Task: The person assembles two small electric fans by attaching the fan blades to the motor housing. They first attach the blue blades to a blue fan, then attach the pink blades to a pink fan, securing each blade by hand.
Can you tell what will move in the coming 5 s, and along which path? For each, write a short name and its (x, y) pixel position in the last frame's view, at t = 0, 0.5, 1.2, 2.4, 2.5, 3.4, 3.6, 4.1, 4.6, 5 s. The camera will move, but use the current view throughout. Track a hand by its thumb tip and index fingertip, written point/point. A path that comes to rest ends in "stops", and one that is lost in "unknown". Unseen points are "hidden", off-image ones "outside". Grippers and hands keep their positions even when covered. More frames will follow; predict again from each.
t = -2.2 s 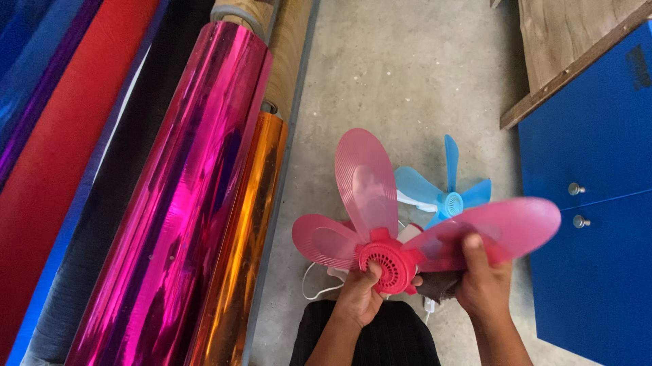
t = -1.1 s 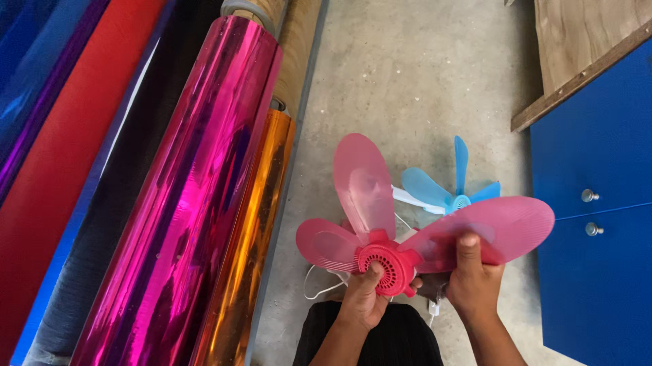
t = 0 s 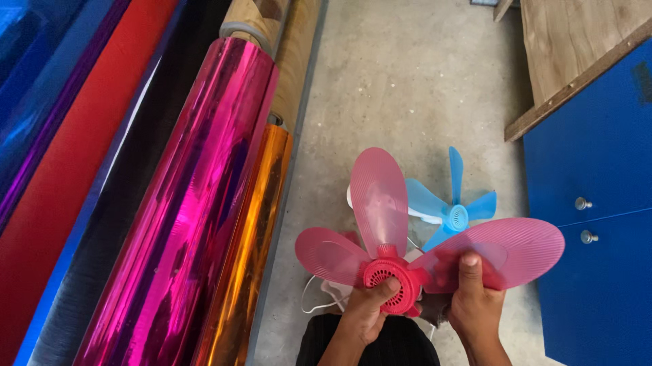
left hand: (393, 279)/(402, 265) (381, 283)/(400, 264) (380, 278)/(397, 264) (382, 272)/(394, 260) (383, 272)/(394, 259) (394, 272)/(399, 262) (390, 271)/(399, 261) (389, 272)/(403, 260) (390, 278)/(397, 265) (392, 279)/(401, 271)
right hand: (469, 254)/(454, 251) (484, 254)/(454, 247) (478, 257)/(452, 248) (465, 249)/(456, 244) (466, 251)/(454, 247) (477, 253)/(463, 248) (472, 253)/(460, 248) (471, 248)/(461, 247) (470, 257)/(457, 258) (472, 264)/(447, 269)

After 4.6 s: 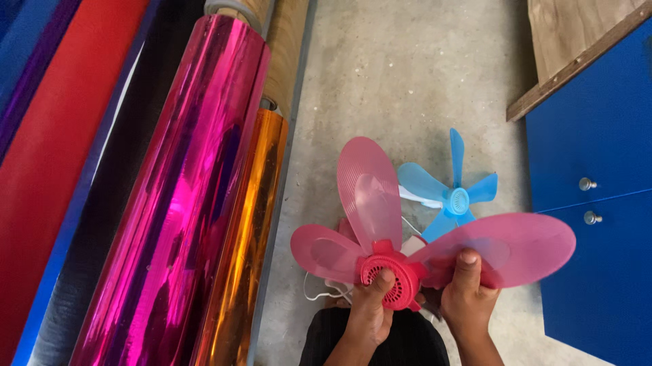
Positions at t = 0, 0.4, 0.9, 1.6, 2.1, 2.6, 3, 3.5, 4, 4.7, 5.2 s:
pink clip fan: (388, 279) (392, 280) (400, 281) (420, 306) (425, 309) (426, 314) (422, 316) (417, 308) (434, 317) (452, 323) (461, 319)
dark brown cloth: (431, 301) (433, 300) (486, 298) (594, 294) (581, 325) (577, 334) (569, 334) (562, 336) outside outside outside
left hand: (387, 275)/(395, 260) (389, 275)/(398, 266) (406, 273)/(404, 261) (433, 303)/(428, 282) (441, 307)/(431, 291) (445, 315)/(436, 296) (438, 311)/(432, 295) (431, 302)/(424, 288) (446, 312)/(441, 296) (466, 323)/(465, 302) (468, 320)/(474, 301)
right hand: (470, 252)/(456, 252) (472, 258)/(446, 263) (568, 222)/(569, 215) (475, 324)/(477, 317) (470, 327)/(480, 329) (471, 333)/(481, 339) (467, 335)/(478, 340) (465, 335)/(473, 336) (478, 351)/(489, 358) outside (507, 360)/outside

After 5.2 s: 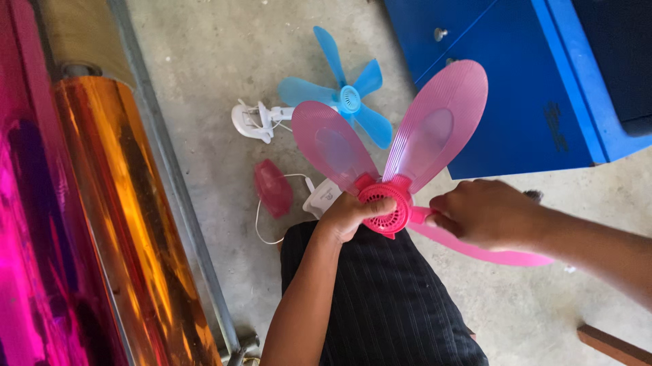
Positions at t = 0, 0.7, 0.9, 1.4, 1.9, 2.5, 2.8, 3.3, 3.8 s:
pink clip fan: (385, 207) (372, 198) (374, 197) (375, 206) (361, 199) (319, 129) (341, 124) stops
dark brown cloth: (532, 196) (504, 179) (508, 168) (504, 184) (493, 165) (397, 118) (347, 173) (342, 180) (343, 188)
left hand: (389, 205)/(393, 186) (378, 191)/(376, 177) (377, 190)/(378, 177) (246, 179)/(270, 178) outside (141, 230)/(97, 193) (137, 231)/(104, 180) (156, 226)/(137, 170) (110, 250)/(97, 176)
right hand: (429, 221)/(443, 223) (413, 207)/(431, 213) (416, 204)/(432, 206) (418, 221)/(421, 215) (413, 209)/(420, 207) (350, 138)/(347, 129) (332, 146)/(327, 120) (330, 156)/(320, 126) (338, 158)/(329, 148)

